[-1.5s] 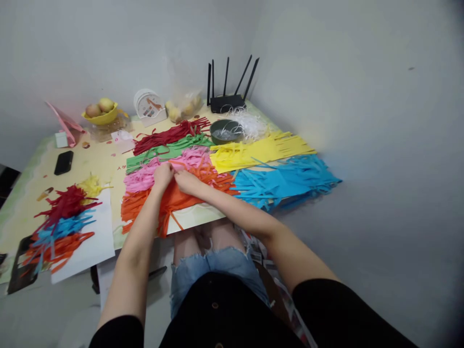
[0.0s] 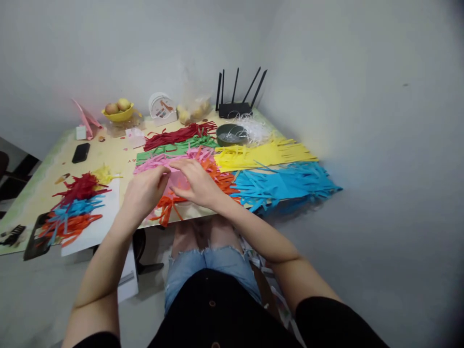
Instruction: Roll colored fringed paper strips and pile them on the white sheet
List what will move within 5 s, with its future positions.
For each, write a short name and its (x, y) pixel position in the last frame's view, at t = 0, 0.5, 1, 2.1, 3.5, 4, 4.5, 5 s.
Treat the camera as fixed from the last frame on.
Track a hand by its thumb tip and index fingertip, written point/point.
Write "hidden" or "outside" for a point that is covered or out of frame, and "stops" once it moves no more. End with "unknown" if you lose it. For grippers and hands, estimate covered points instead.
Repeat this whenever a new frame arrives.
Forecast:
pink fringed paper strip: (173, 181) (181, 186) (189, 190) (185, 192) (189, 190) (188, 189) (193, 189) (192, 195)
left hand: (165, 177)/(168, 173) (177, 190)/(171, 189) (163, 191)/(164, 197) (182, 194)/(175, 199) (177, 194)/(175, 196) (172, 196)/(175, 199) (180, 195)/(180, 190) (182, 197)/(182, 197)
right hand: (170, 189)/(165, 168) (199, 184)/(212, 184) (221, 183)/(208, 186) (194, 189)/(194, 191) (204, 188)/(205, 188) (209, 188)/(202, 193) (205, 191)/(198, 182) (203, 192)/(204, 196)

